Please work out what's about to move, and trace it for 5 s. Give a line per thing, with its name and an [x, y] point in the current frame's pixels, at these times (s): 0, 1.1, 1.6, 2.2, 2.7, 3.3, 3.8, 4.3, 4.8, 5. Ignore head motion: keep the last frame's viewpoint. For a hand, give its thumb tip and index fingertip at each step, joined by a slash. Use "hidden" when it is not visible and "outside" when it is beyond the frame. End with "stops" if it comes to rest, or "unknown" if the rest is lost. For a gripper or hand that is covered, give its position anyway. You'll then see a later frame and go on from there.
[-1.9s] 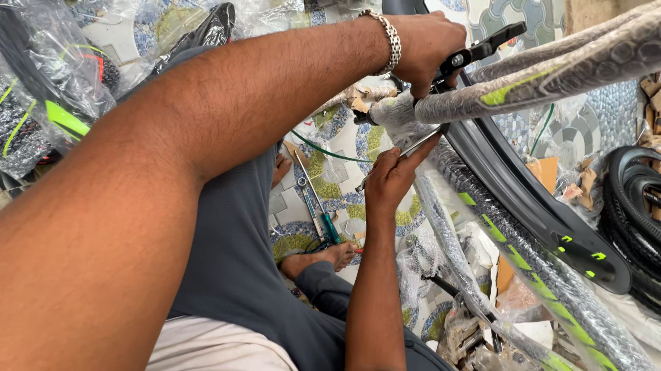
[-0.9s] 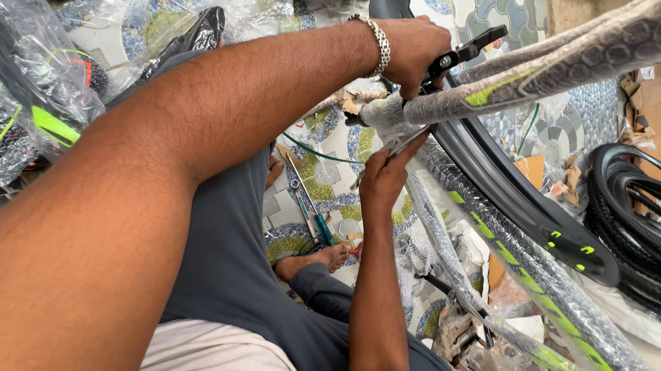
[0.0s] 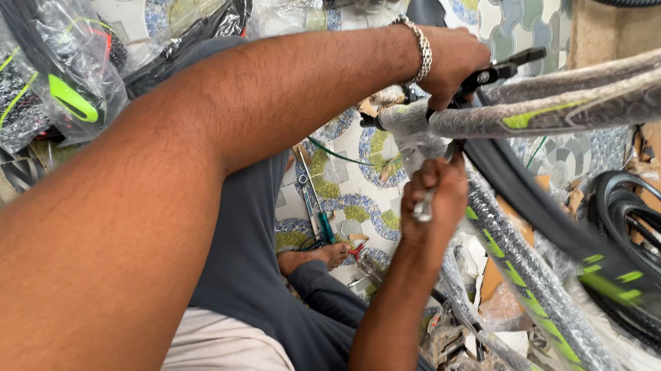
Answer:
silver wrench: [434, 188] [409, 163] [409, 168] [415, 176] [443, 182] [430, 182] [408, 164] [403, 175] [410, 174] [411, 169]
bubble-wrapped bicycle fork with black mudguard: [527, 121] [525, 121] [529, 119] [539, 113] [545, 109] [537, 113] [531, 120] [519, 127] [521, 122] [524, 123]
left hand: [429, 112]/[456, 98] [431, 113]/[451, 100] [431, 110]/[452, 98] [438, 106]/[454, 94] [435, 105]/[457, 88] [433, 104]/[450, 92] [429, 116]/[452, 98] [419, 118]/[451, 105] [418, 118]/[461, 111] [418, 118]/[470, 114]
right hand: [434, 164]/[450, 143] [401, 157]/[450, 143] [408, 160]/[451, 145] [419, 164]/[456, 146] [440, 165]/[456, 142] [427, 163]/[454, 137] [399, 159]/[448, 141] [405, 167]/[438, 152] [405, 167]/[446, 151] [404, 165]/[446, 153]

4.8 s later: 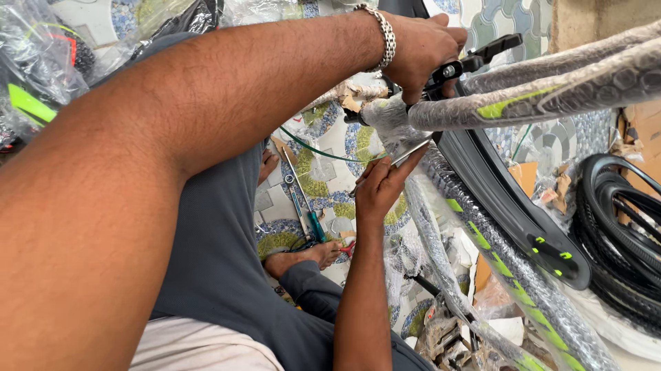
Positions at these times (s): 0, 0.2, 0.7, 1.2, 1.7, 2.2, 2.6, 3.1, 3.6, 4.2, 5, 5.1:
silver wrench: [393, 164] [394, 160] [397, 155] [395, 156] [395, 157] [397, 155] [396, 156] [397, 155] [403, 148] [415, 154] [410, 156] [406, 157]
bubble-wrapped bicycle fork with black mudguard: [502, 108] [504, 108] [508, 108] [510, 111] [514, 113] [516, 109] [517, 113] [514, 115] [521, 115] [516, 114] [517, 119] [514, 122]
left hand: [399, 107]/[443, 99] [399, 107]/[451, 101] [403, 107]/[448, 101] [406, 108]/[444, 102] [411, 102]/[443, 99] [416, 104]/[450, 104] [416, 106]/[454, 97] [414, 106]/[458, 66] [418, 109]/[469, 67] [419, 106]/[467, 71] [421, 109]/[459, 91] [420, 110]/[462, 88]
right hand: [388, 157]/[429, 140] [388, 155]/[429, 142] [390, 152]/[430, 142] [390, 153]/[431, 144] [388, 152]/[428, 139] [392, 150]/[433, 140] [391, 149]/[433, 140] [397, 147]/[434, 140] [400, 147]/[439, 142] stops

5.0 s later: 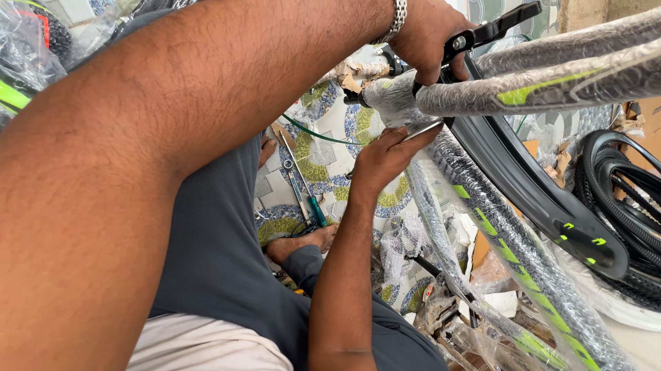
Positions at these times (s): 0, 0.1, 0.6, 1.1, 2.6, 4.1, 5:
silver wrench: [408, 137] [404, 138] [404, 157] [399, 142] [403, 161] [402, 153] [403, 153]
left hand: [420, 86]/[461, 65] [419, 87]/[464, 62] [417, 86]/[473, 44] [422, 89]/[480, 47] [411, 88]/[463, 50] [414, 87]/[466, 43] [412, 92]/[469, 49]
right hand: [401, 131]/[440, 122] [402, 130]/[442, 122] [412, 130]/[433, 113] [400, 129]/[445, 117] [408, 133]/[423, 121] [405, 136]/[436, 119] [403, 134]/[433, 117]

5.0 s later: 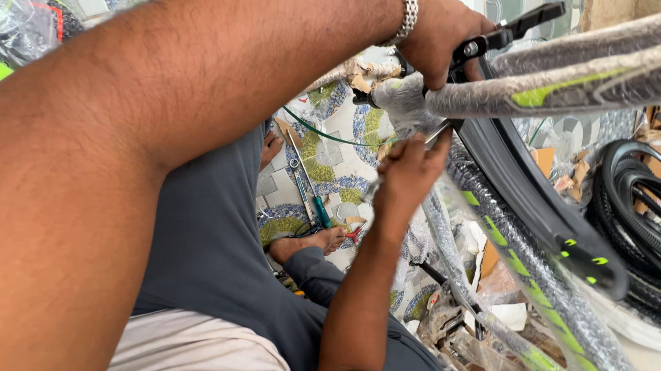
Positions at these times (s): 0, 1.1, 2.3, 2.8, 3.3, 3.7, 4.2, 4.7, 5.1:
silver wrench: [415, 153] [413, 149] [412, 150] [402, 150] [364, 163] [381, 143] [353, 151] [364, 165] [366, 152]
bubble-wrapped bicycle fork with black mudguard: [537, 96] [533, 96] [548, 118] [524, 101] [493, 66] [494, 61] [503, 76] [501, 75] [503, 66]
left hand: [428, 90]/[490, 46] [426, 91]/[489, 42] [435, 99]/[482, 81] [507, 104]/[533, 55] [502, 89]/[514, 53] [497, 89]/[508, 47] [519, 107]/[517, 53] [500, 94]/[505, 46] [502, 94]/[507, 44]
right hand: [416, 133]/[449, 117] [417, 135]/[443, 116] [412, 138]/[454, 128] [401, 138]/[437, 130] [405, 124]/[421, 114] [393, 126]/[434, 121] [384, 120]/[408, 119] [396, 118]/[398, 117] [392, 126]/[432, 116]

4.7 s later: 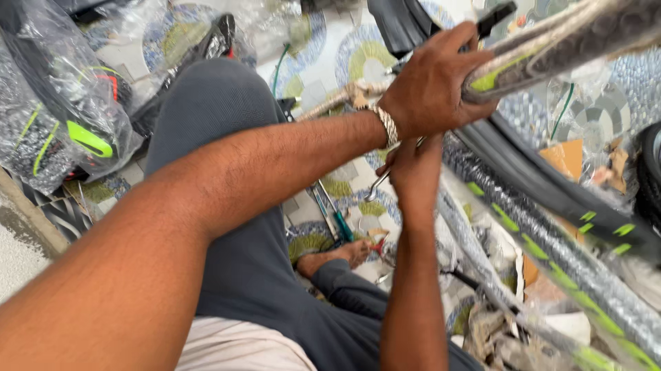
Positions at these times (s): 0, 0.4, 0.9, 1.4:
bubble-wrapped bicycle fork with black mudguard: [494, 78] [493, 71] [497, 78] [477, 78]
left hand: [496, 94]/[492, 53] [497, 94]/[492, 52] [498, 98]/[499, 50] [478, 94]/[480, 66]
right hand: [408, 128]/[411, 126] [406, 135]/[441, 120] [387, 131]/[400, 130] [412, 134]/[415, 124]

